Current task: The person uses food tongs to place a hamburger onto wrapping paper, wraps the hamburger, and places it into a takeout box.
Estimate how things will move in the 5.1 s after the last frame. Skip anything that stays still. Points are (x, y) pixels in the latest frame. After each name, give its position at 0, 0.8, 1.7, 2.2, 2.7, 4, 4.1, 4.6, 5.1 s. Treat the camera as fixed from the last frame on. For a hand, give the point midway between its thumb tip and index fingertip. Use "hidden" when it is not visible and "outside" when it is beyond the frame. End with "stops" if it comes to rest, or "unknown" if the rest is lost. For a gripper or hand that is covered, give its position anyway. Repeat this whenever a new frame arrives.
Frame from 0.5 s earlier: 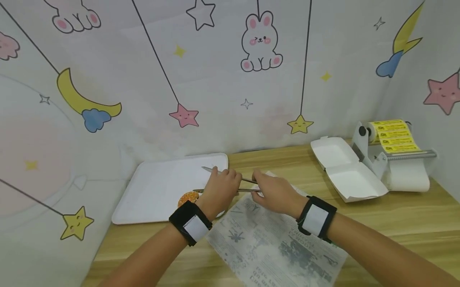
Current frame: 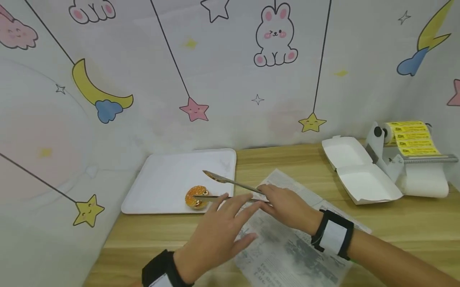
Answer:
metal food tongs: (234, 191) (227, 200) (299, 209) (323, 236) (333, 238) (240, 198) (238, 196) (177, 167) (180, 179)
sesame bun hamburger: (197, 197) (198, 196) (262, 195) (282, 220) stops
left hand: (251, 217) (183, 239) (198, 234) (204, 233) (202, 231) (244, 196) (239, 193) (177, 171) (177, 181)
right hand: (251, 198) (241, 206) (324, 222) (349, 248) (359, 248) (259, 228) (260, 229) (310, 211) (318, 217)

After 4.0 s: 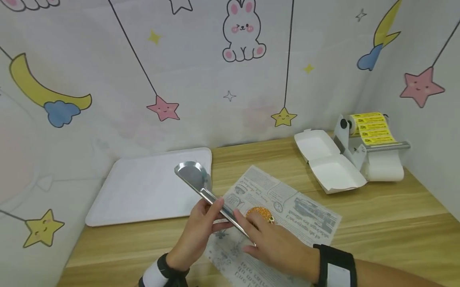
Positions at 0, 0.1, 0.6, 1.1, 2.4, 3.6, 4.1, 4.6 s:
metal food tongs: (212, 199) (210, 198) (143, 171) (150, 183) (149, 187) stops
newsprint wrapping paper: (270, 223) (270, 223) (270, 223) (270, 223) (261, 227) (264, 224) (271, 230) (267, 234)
left hand: (218, 197) (213, 194) (145, 176) (148, 186) (244, 180) (252, 182) (249, 229) (257, 233)
right hand: (235, 228) (236, 230) (284, 206) (292, 211) (302, 229) unknown

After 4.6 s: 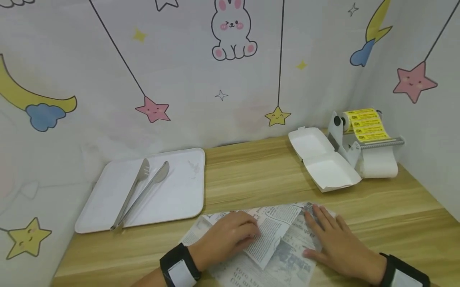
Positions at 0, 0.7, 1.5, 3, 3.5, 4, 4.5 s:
newsprint wrapping paper: (262, 239) (262, 239) (260, 230) (261, 215) (261, 220) (261, 213) (262, 212)
left hand: (253, 236) (253, 232) (247, 225) (248, 209) (253, 216) (249, 211) (249, 210)
right hand: (298, 230) (276, 274) (275, 231) (264, 215) (266, 215) (271, 230) (278, 203)

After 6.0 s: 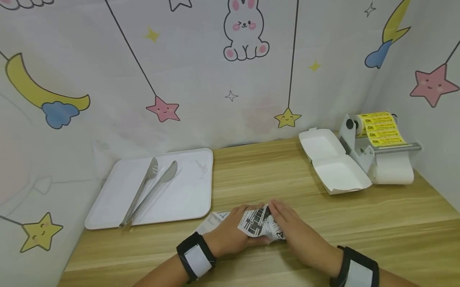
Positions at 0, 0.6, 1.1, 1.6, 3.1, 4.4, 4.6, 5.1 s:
newsprint wrapping paper: (259, 223) (258, 226) (260, 225) (258, 229) (261, 227) (268, 226) stops
left hand: (263, 223) (250, 215) (252, 219) (248, 218) (241, 218) (262, 223) stops
right hand: (274, 216) (271, 215) (267, 216) (261, 219) (263, 223) (267, 221) (269, 211) (273, 223)

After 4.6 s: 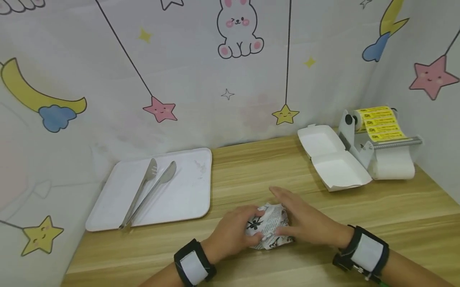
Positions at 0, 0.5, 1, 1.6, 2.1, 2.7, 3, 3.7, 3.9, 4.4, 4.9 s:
yellow sticker label: hidden hidden hidden hidden hidden (398, 144) (398, 144) (338, 166) (319, 173) (270, 233) (265, 225)
right hand: (267, 209) (271, 221) (272, 221) (353, 154) (403, 168) (406, 171) (402, 152) unknown

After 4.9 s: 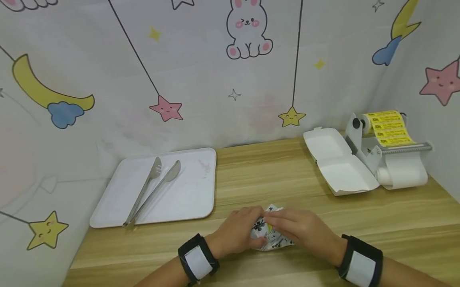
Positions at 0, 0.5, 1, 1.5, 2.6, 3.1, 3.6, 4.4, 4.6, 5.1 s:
yellow sticker label: (270, 227) (272, 234) (275, 238) (275, 235) (275, 235) (276, 235) (276, 232) (277, 236) stops
left hand: (263, 228) (263, 225) (263, 225) (263, 225) (264, 225) (264, 225) (265, 221) (253, 201) (266, 193) (307, 182)
right hand: (265, 223) (270, 240) (268, 236) (266, 234) (268, 231) (270, 231) (270, 227) (310, 193) (322, 188) (362, 175)

